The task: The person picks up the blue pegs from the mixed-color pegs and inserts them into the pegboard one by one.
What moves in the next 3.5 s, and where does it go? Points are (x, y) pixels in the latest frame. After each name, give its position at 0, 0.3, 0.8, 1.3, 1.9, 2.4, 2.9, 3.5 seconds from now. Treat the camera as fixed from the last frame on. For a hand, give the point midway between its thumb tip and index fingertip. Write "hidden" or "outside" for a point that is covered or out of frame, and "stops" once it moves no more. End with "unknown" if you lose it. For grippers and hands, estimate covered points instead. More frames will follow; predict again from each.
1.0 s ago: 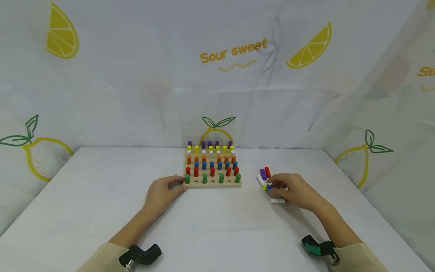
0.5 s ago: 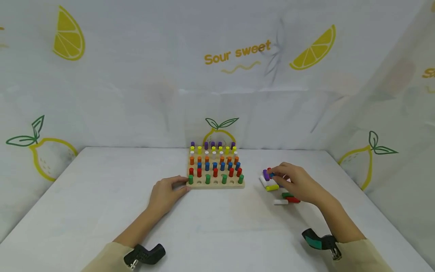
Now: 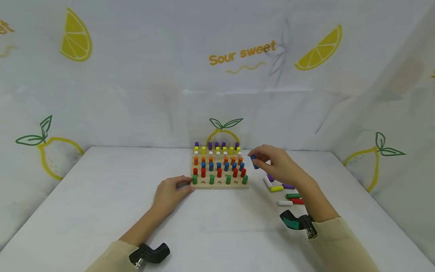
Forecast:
blue peg: (254, 162) (235, 155) (205, 150) (195, 153) (195, 162) (195, 164) (196, 164) hidden
right hand: (257, 161) (237, 155) (208, 148) (197, 151) (197, 163) stops

